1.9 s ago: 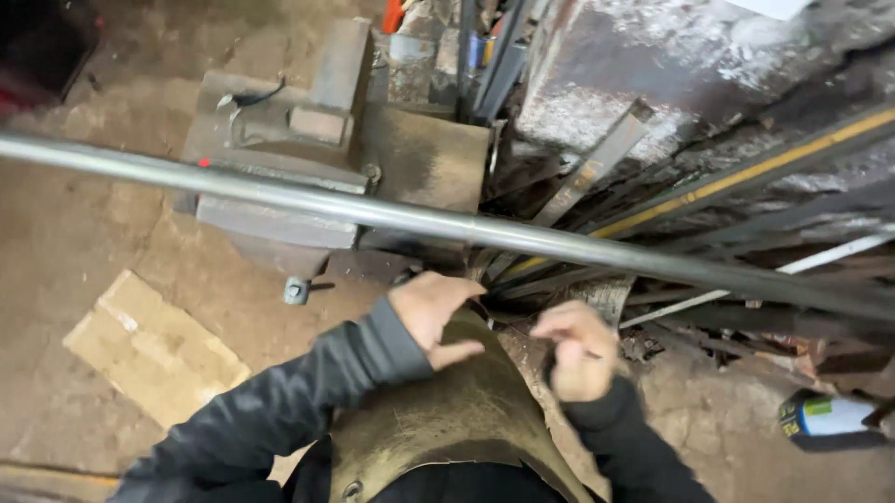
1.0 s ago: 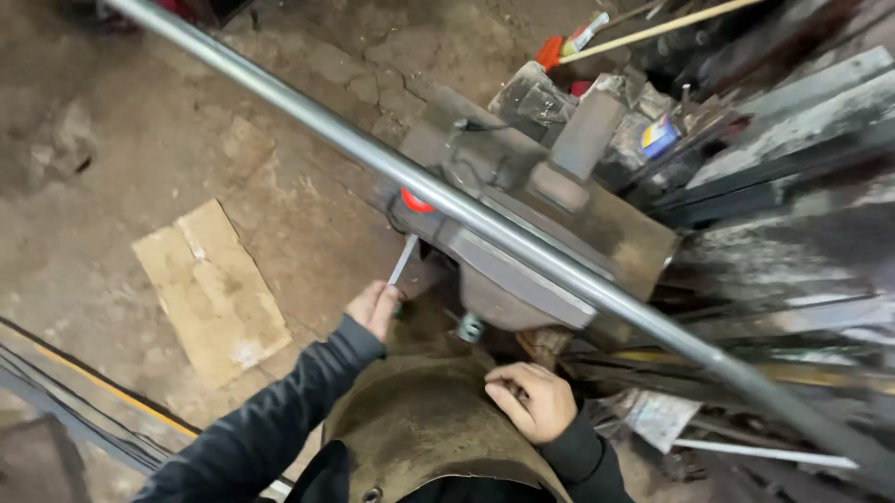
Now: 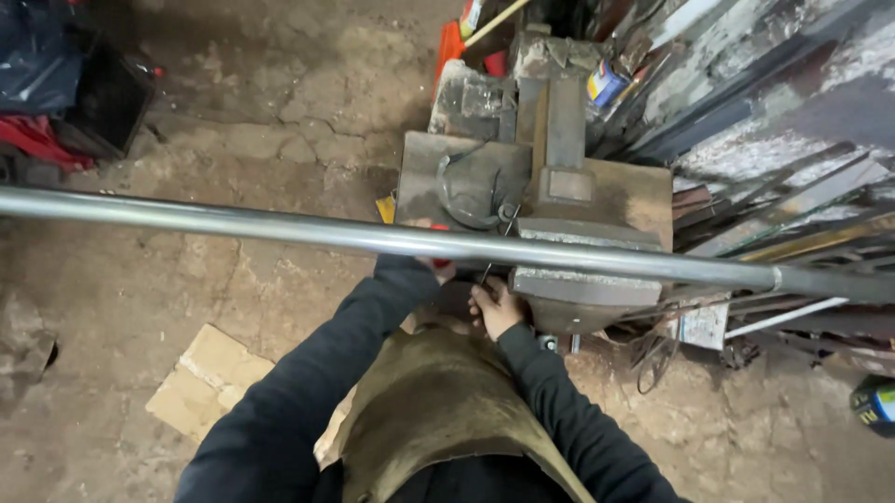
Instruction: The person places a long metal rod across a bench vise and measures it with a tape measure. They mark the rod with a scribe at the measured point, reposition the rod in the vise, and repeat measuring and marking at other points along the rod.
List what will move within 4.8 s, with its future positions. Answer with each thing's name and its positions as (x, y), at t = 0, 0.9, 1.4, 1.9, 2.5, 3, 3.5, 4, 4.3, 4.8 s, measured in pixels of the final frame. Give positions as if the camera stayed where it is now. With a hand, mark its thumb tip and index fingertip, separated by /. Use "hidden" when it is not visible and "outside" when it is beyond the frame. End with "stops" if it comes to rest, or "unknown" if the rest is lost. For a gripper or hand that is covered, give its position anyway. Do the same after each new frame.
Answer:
red tape measure with yellow blade: (439, 249) (416, 309) (439, 350) (451, 320) (738, 265) (829, 256) (725, 242) (601, 238) (608, 230) (612, 229)
thin metal scribe: (485, 275) (477, 270) hidden hidden (755, 371) (753, 380) (703, 358) (656, 337) (693, 320) (680, 293)
left hand: (451, 269)/(437, 241) (430, 320)/(423, 293) (449, 363)/(453, 322) (394, 335)/(441, 298) (737, 281)/(752, 256) (833, 272)/(837, 248) (712, 252)/(731, 221) (596, 255)/(616, 229) (596, 254)/(624, 221) (599, 259)/(630, 222)
right hand: (476, 288)/(478, 279) (471, 288)/(465, 285) (463, 354)/(464, 361) outside/(868, 425) (735, 357)/(709, 367) (716, 379)/(705, 394) (714, 358)/(703, 363) (669, 335)/(669, 348) (702, 320)/(716, 302) (684, 305)/(691, 305)

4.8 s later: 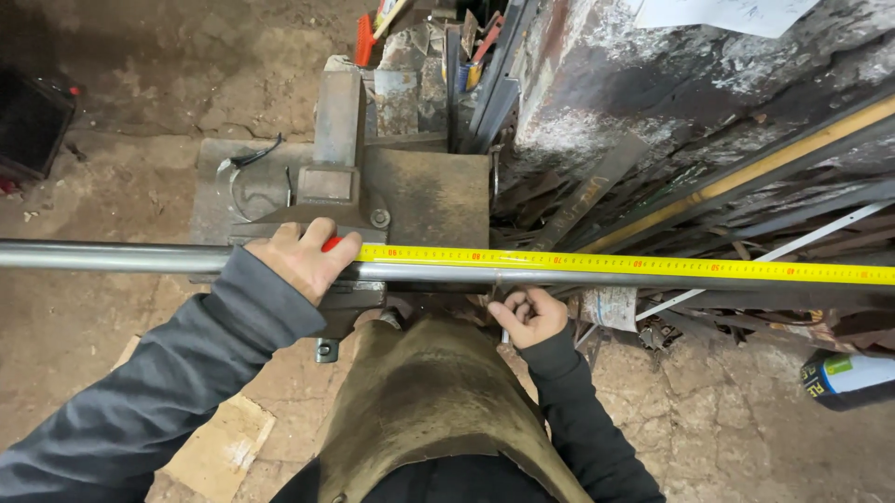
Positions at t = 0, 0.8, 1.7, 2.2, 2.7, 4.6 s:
thin metal scribe: (495, 293) (491, 300) (503, 306) (509, 309) (525, 312) (520, 316)
right hand: (496, 306)/(510, 304) (507, 304)/(514, 291) (514, 308)/(518, 299) (517, 313)/(523, 295) stops

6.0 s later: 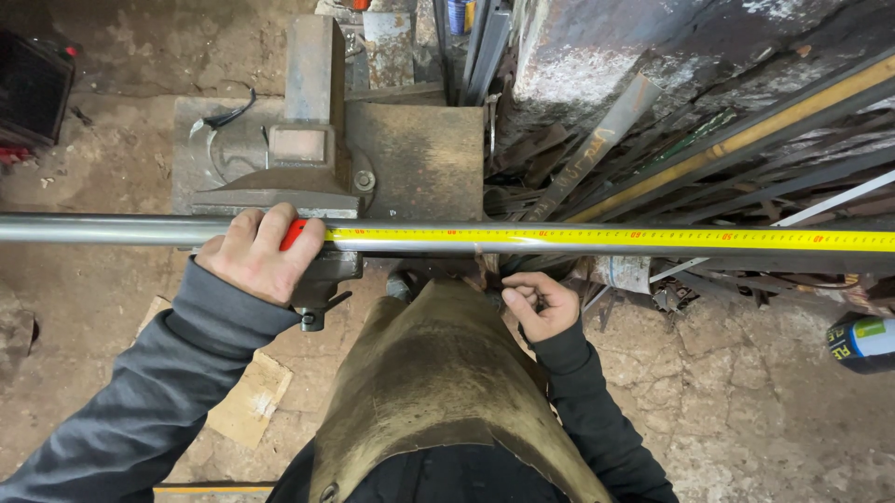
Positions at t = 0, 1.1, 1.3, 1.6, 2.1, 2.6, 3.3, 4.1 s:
red tape measure with yellow blade: (294, 233) (295, 235) (295, 253) (339, 348) (271, 417) (131, 270) (166, 211) (166, 211)
thin metal scribe: (515, 291) (517, 292) hidden hidden hidden hidden (521, 258) (548, 252)
left hand: (297, 251)/(313, 217) (295, 252)/(313, 217) (302, 264)/(322, 235) (370, 342)/(386, 292) (360, 411)/(343, 347) (215, 279)/(183, 259) (256, 322)/(245, 296) (380, 367)/(370, 340)
right hand: (509, 293)/(511, 281) (516, 293)/(516, 282) (584, 285)/(573, 276) (680, 308)/(634, 310) (385, 364)/(367, 335) (327, 345)/(337, 334) (506, 257)/(523, 257) (549, 275)/(536, 272)

